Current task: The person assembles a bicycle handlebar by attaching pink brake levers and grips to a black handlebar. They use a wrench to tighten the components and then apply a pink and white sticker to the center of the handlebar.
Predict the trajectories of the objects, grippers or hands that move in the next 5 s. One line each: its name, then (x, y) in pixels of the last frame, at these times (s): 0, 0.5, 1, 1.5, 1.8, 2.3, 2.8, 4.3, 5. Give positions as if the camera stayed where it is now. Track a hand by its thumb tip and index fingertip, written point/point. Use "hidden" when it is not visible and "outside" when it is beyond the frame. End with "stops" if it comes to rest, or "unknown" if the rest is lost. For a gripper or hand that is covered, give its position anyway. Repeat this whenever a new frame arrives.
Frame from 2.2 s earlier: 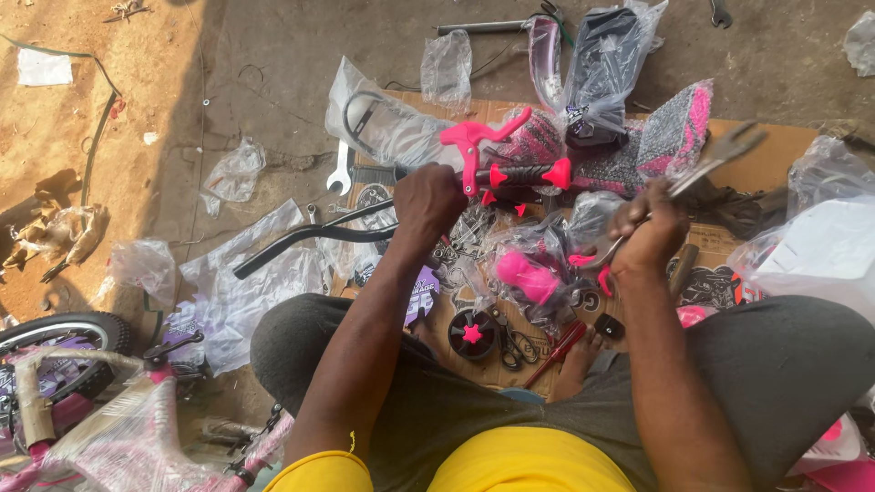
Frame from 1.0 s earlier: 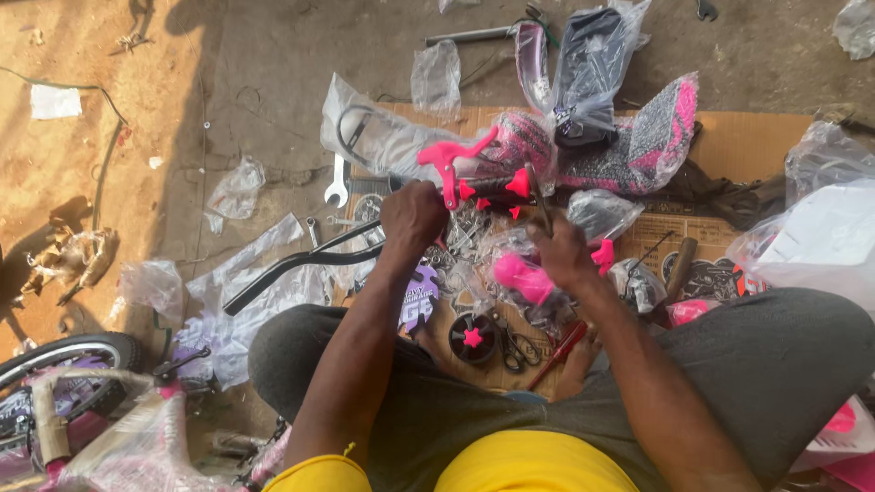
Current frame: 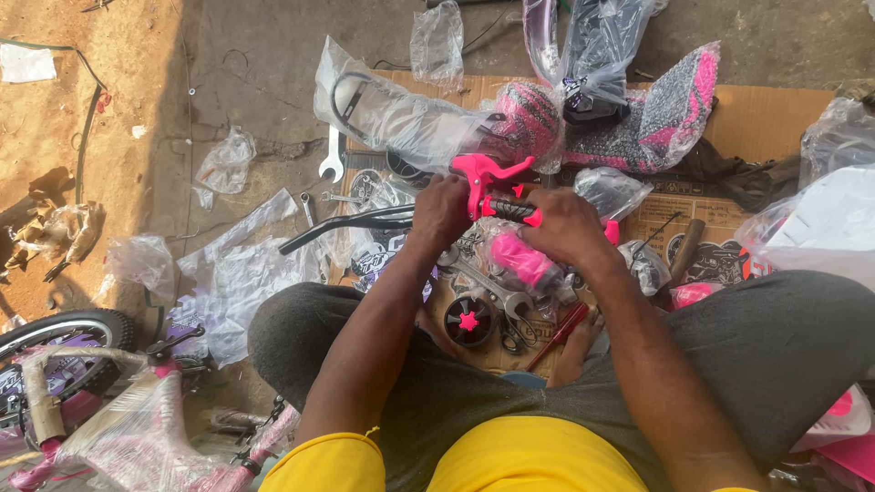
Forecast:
black handlebar: (394, 217) (404, 242) (393, 230) (380, 191) (404, 192) (429, 181) (471, 156) (496, 167) (469, 198)
large steel wrench: (485, 284) (485, 284) (485, 284) (485, 284) (475, 274) (503, 244) (542, 202) (603, 163) (588, 224)
pink brake lever: (479, 169) (492, 193) (500, 183) (496, 133) (503, 87) (488, 66) (512, 52) (542, 68) (448, 68)
black grip with pink ends: (511, 210) (526, 232) (534, 221) (525, 169) (554, 112) (545, 79) (576, 59) (598, 79) (503, 45)
left hand: (467, 199)/(464, 194) (489, 237)/(477, 222) (456, 221)/(459, 211) (435, 177)/(427, 186) (447, 165)/(446, 172) (449, 152)/(447, 151) (474, 143)/(473, 142) (490, 167)/(490, 163) (466, 176)/(470, 183)
right hand: (520, 230)/(525, 195) (539, 245)/(534, 223) (530, 236)/(535, 213) (496, 279)/(495, 269) (488, 307)/(482, 284) (509, 273)/(509, 262) (530, 218)/(530, 205) (561, 188)/(558, 184) (581, 235)/(584, 231)

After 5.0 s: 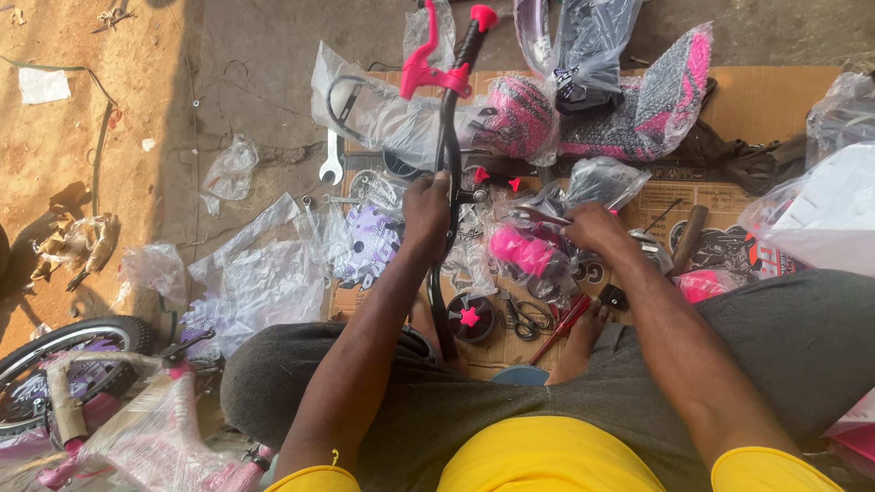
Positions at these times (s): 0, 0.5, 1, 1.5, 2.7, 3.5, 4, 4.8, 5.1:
black handlebar: (446, 198) (424, 245) (408, 221) (409, 211) (416, 209) (410, 208) (413, 203) (415, 206) (405, 203)
large steel wrench: (558, 221) (588, 213) (567, 214) (561, 210) hidden hidden (566, 210) stops
pink brake lever: (418, 68) (338, 176) (338, 183) (336, 188) (338, 182) (330, 180) (335, 168) (341, 164) (338, 162)
pink brake lever: (581, 233) (581, 233) (581, 233) (546, 230) (224, 70) (216, 11) (272, 57) outside (400, 94)
black grip with pink ends: (472, 44) (358, 153) (354, 169) (352, 169) (351, 166) (344, 162) (350, 151) (354, 145) (351, 141)
left hand: (441, 176)/(447, 183) (411, 215)/(398, 214) (462, 202)/(459, 206) (481, 200)/(470, 196) (495, 190)/(490, 182) (488, 167)/(478, 146) (482, 154)/(491, 139) (461, 191)/(473, 190) (454, 194)/(466, 192)
right hand: (559, 231)/(562, 226) (608, 196)/(612, 189) (578, 242)/(573, 230) (574, 224)/(584, 212) (499, 187)/(495, 159) (522, 160)/(502, 158) (481, 154)/(483, 162) (482, 183)/(479, 192) (478, 227)/(471, 215)

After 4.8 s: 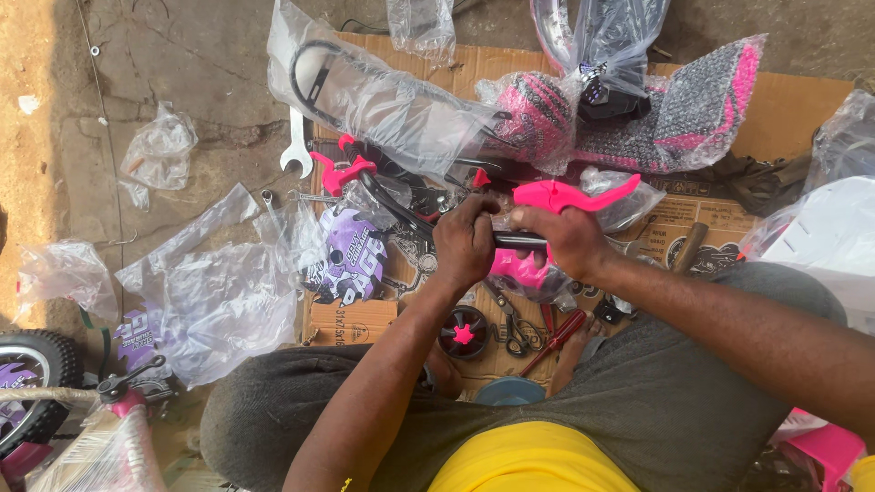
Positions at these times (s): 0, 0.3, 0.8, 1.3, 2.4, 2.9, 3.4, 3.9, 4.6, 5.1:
black handlebar: (427, 227) (417, 224) (435, 216) (424, 216) (418, 206) stops
large steel wrench: (618, 246) (618, 246) (618, 246) (618, 246) (585, 227) (637, 216) (625, 206) (567, 221) (613, 214) (560, 240)
pink brake lever: (561, 197) (537, 260) (565, 156) (543, 166) (549, 179) (546, 173) (538, 172) (518, 169) (515, 178) (509, 174)
left hand: (482, 213)/(494, 209) (476, 218)/(488, 214) (518, 218)/(509, 197) (499, 209)/(493, 204) (492, 202)/(484, 200) (491, 197)/(487, 194) (491, 196)/(486, 190) (491, 195)/(482, 191) (494, 200)/(492, 179) (497, 191)/(500, 174)
right hand: (515, 215)/(507, 220) (508, 267)/(502, 253) (555, 190)/(570, 183) (567, 230)/(541, 162) (587, 232)/(587, 222) (616, 226)/(640, 183) (585, 223)/(607, 177) (552, 230)/(562, 186) (557, 215)/(582, 172) (523, 221)/(535, 177)

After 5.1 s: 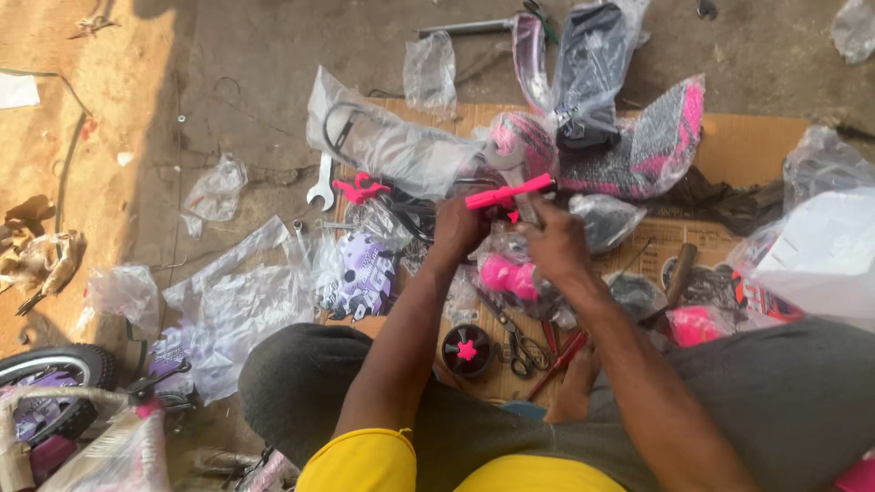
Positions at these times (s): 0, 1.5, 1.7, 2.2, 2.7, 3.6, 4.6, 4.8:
black handlebar: (424, 225) (413, 233) (414, 233) (413, 234) (413, 232) (417, 243) stops
large steel wrench: (524, 202) (559, 254) stops
pink brake lever: (503, 194) (470, 244) (475, 241) (461, 245) (469, 252) (478, 274) (485, 242) (476, 255)
black grip with pink ends: hidden (490, 212) (519, 209) (568, 210) (566, 225) (532, 240) (515, 223) (509, 235)
left hand: (494, 209)/(496, 195) (477, 236)/(470, 229) (478, 234)/(472, 228) (471, 239)/(466, 234) (482, 244)/(471, 241) (480, 250)/(473, 249) (485, 237)/(479, 232) (488, 243)/(476, 238)
right hand: (516, 231)/(522, 189) (471, 221)/(475, 190) (496, 219)/(498, 189) (570, 205)/(573, 199) (567, 250)/(548, 210) (525, 253)/(514, 227) (506, 232)/(510, 231) (505, 246)/(513, 239)

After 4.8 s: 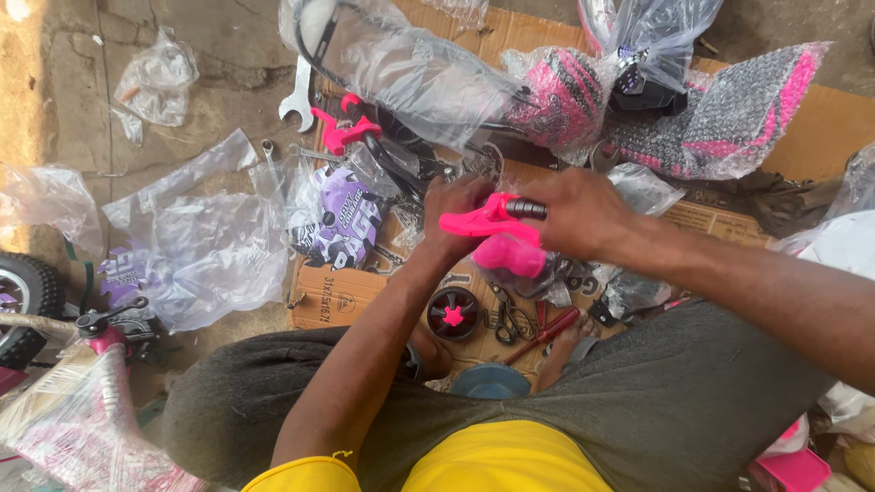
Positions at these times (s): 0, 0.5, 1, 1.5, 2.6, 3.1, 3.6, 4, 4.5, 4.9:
black handlebar: (417, 191) (414, 190) (464, 175) (572, 118) (563, 128) (551, 124) (540, 152) (541, 147) (526, 131) (528, 139)
pink brake lever: (338, 135) (337, 140) (570, 66) (800, 20) (779, 5) (759, 56) (705, 97) (700, 87) (675, 73) (677, 82)
pink brake lever: (485, 221) (459, 211) (261, 126) (411, 81) (403, 124) (401, 108) (421, 128) (430, 130) (415, 101) (414, 115)
black grip with pink ends: (355, 112) (359, 119) (646, 74) (829, 104) (842, 92) (787, 133) (731, 158) (728, 143) (705, 133) (705, 138)
black grip with pink ends: (530, 209) (512, 213) (261, 156) (387, 173) (398, 167) (398, 160) (401, 172) (412, 188) (387, 153) (398, 163)
left hand: (502, 210)/(489, 201) (486, 201)/(475, 190) (404, 161)/(411, 128) (487, 236)/(475, 197) (437, 188)/(416, 176) (417, 133)/(405, 154) (449, 180)/(421, 187) (434, 213)/(409, 201) (403, 148)/(385, 152) (410, 188)/(404, 179)
right hand: (524, 226)/(533, 214) (498, 234)/(495, 189) (560, 104)/(484, 151) (624, 94)/(607, 98) (621, 89)/(627, 83) (649, 73)/(633, 89) (635, 93)/(602, 116) (642, 86)/(601, 113) (596, 83)/(582, 98) (598, 86)/(580, 108)

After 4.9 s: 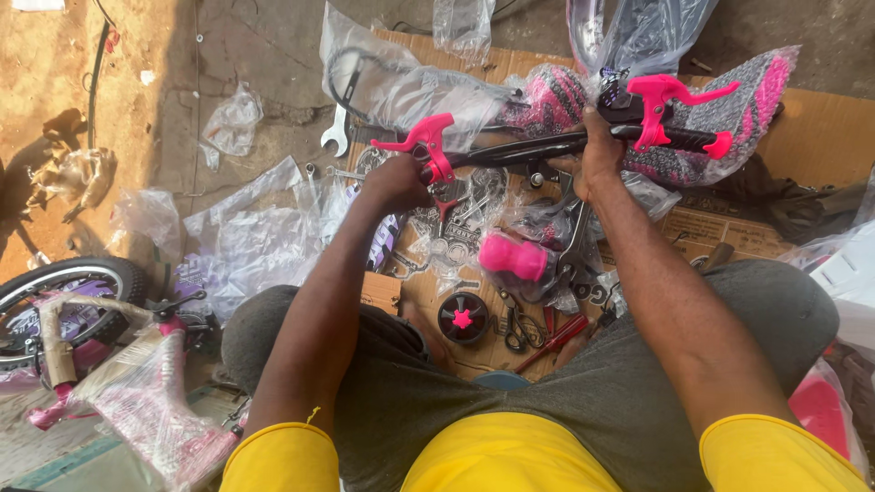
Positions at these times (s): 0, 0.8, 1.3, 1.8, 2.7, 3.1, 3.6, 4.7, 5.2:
pink brake lever: (658, 90) (644, 95) (645, 91) (651, 102) (657, 120) (651, 111) (649, 117) (651, 119) (655, 122)
black grip with pink ends: (692, 139) (682, 145) (684, 141) (679, 153) (690, 183) (693, 172) (689, 177) stops
left hand: (423, 196)/(419, 190) (412, 185)/(410, 184) (422, 187)/(415, 178) (415, 177)/(416, 169) (413, 171)/(416, 166) (412, 166)/(410, 158) (427, 183)/(415, 175) (436, 138)/(421, 164) (451, 143)/(427, 157)
right hand: (586, 100)/(575, 122) (573, 112)/(569, 118) (573, 104)/(563, 120) (567, 187)/(582, 176) (627, 154)/(616, 113) (591, 167)/(606, 135) (583, 164)/(607, 137) (597, 166)/(607, 144) (584, 167)/(605, 140)

